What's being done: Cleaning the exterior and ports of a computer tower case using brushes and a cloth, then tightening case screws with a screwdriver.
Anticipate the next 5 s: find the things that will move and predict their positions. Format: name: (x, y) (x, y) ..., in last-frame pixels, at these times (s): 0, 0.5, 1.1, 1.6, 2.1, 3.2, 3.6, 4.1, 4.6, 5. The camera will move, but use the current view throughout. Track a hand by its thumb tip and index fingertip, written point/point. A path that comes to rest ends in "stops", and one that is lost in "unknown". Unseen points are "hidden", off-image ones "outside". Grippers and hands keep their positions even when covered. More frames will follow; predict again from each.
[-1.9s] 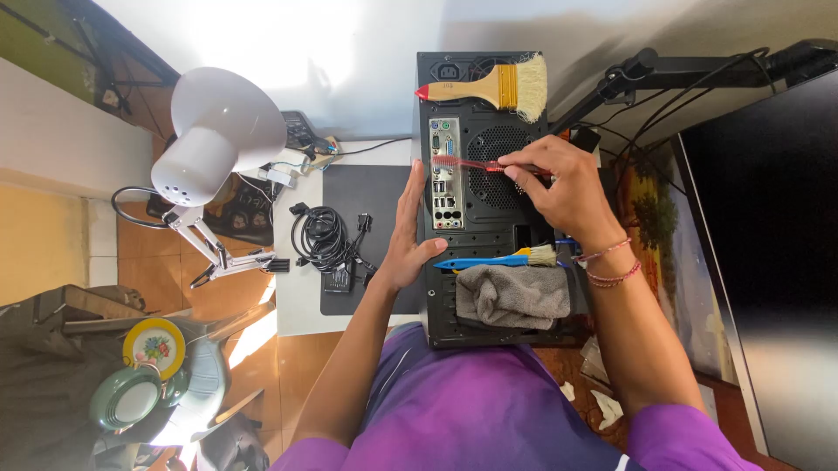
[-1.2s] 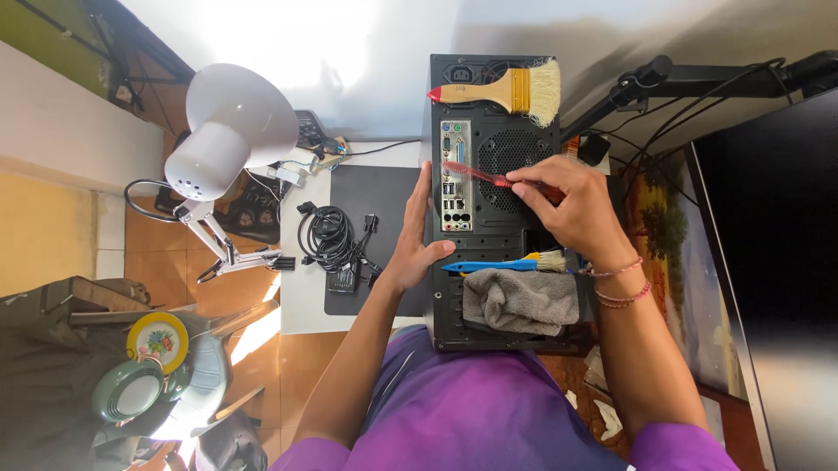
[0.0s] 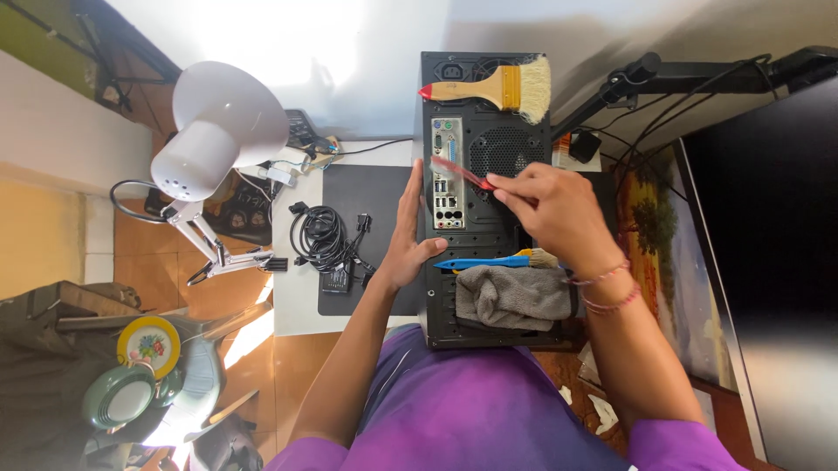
red toothbrush: (484, 184) (484, 179) (490, 185) (508, 171) (508, 166) (494, 174) (489, 184) (492, 188) (494, 185) (496, 182)
right hand: (499, 195)/(492, 181) (497, 190)/(490, 176) (503, 196)/(492, 176) (520, 175)/(512, 158) (521, 170)/(512, 153) (506, 176)/(495, 166) (504, 187)/(492, 173) (506, 193)/(495, 179) (508, 188)/(498, 177) (508, 187)/(499, 173)

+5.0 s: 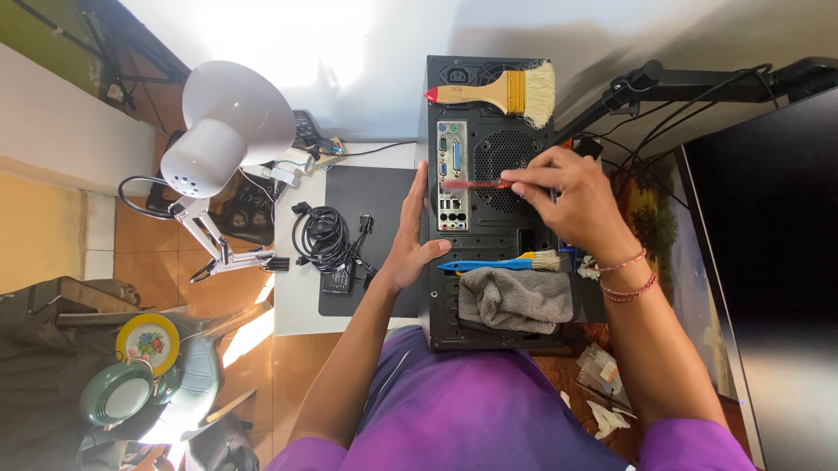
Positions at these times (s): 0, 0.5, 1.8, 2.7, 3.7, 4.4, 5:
red toothbrush: (503, 184) (498, 189) (506, 198) (507, 200) (494, 220) (514, 213) (515, 209)
right hand: (515, 189)/(506, 176) (514, 192)/(503, 180) (520, 205)/(508, 190) (522, 204)/(512, 186) (510, 226)/(497, 210) (530, 220)/(520, 200) (530, 214)/(520, 194)

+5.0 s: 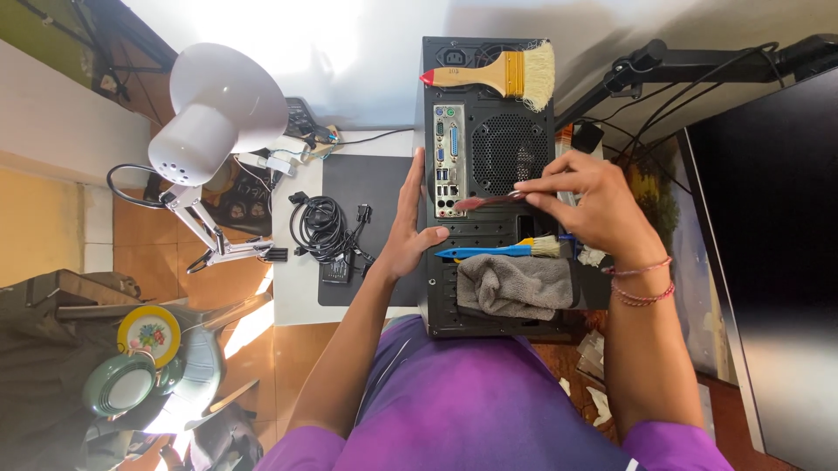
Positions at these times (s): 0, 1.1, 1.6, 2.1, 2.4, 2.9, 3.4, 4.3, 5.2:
red toothbrush: (515, 196) (500, 150) (499, 152) (496, 163) (499, 151) (503, 152) (503, 133) (488, 132) (501, 135)
right hand: (529, 201)/(520, 181) (514, 152)/(505, 135) (512, 154)/(504, 140) (507, 169)/(497, 154) (514, 156)/(503, 142) (514, 158)/(505, 143) (517, 139)/(511, 123) (499, 138)/(493, 126) (515, 143)/(512, 127)

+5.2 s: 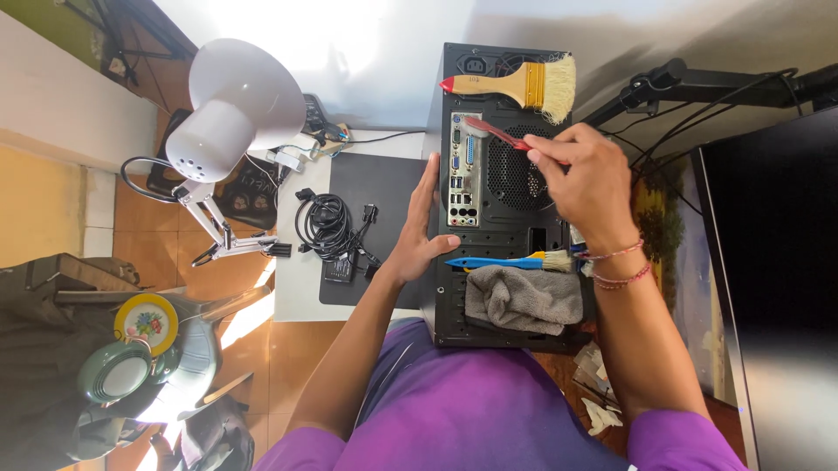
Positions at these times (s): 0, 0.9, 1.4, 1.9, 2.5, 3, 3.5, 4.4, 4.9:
red toothbrush: (517, 144) (531, 147) (515, 187) (489, 196) (478, 189) (474, 196) (499, 227) (509, 212) (512, 210)
right hand: (531, 153)/(528, 137) (544, 155)/(540, 140) (525, 202)/(522, 189) (484, 218)/(498, 214) (468, 208)/(480, 197) (470, 219)/(482, 203) (499, 245)/(505, 228) (525, 221)/(517, 199) (524, 271)/(520, 260)

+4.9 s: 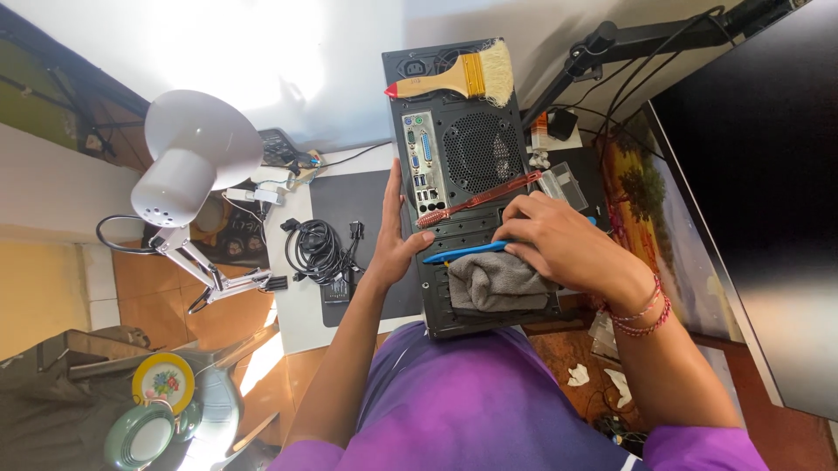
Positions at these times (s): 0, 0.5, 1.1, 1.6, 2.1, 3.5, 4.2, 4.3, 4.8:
red toothbrush: (481, 198) (486, 195) (506, 229) (487, 224) (485, 235) stops
small yellow-handled brush: hidden (501, 245) (542, 183) (503, 182) (466, 205) (469, 198) (462, 205) (465, 200) (466, 194)
left hand: (431, 237)/(393, 163) (440, 221)/(440, 204) (449, 237)/(448, 228) (439, 235)/(400, 184) (446, 252)/(436, 242) (424, 245)/(397, 178) stops
right hand: (506, 252)/(500, 243) (508, 250)/(513, 240) (536, 195)/(551, 180) (471, 195)/(471, 185) (450, 225)/(436, 214) (452, 209)/(448, 202) (444, 217)/(431, 207) (449, 212)/(441, 206) (443, 205)/(429, 196)

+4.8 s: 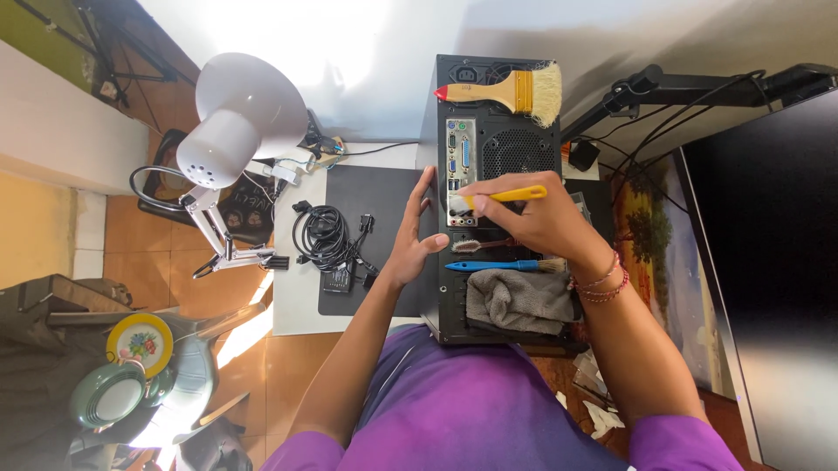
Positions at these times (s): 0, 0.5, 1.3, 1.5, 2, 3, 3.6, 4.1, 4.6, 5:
small yellow-handled brush: (501, 196) (503, 185) (503, 182) (506, 178) (507, 186) (502, 177) (539, 170) (545, 172) stops
blue-handled brush: (505, 266) (505, 266) (505, 266) (505, 266) (505, 266) (505, 266) (505, 266) (505, 267) (515, 198) (497, 182)
right hand: (478, 202)/(465, 191) (481, 195)/(470, 183) (480, 192)/(473, 183) (483, 189)/(475, 177) (480, 197)/(473, 188) (481, 188)/(477, 183) (531, 184)/(516, 168) (512, 268)/(516, 255) (518, 213)/(527, 205) (482, 197)/(484, 183)

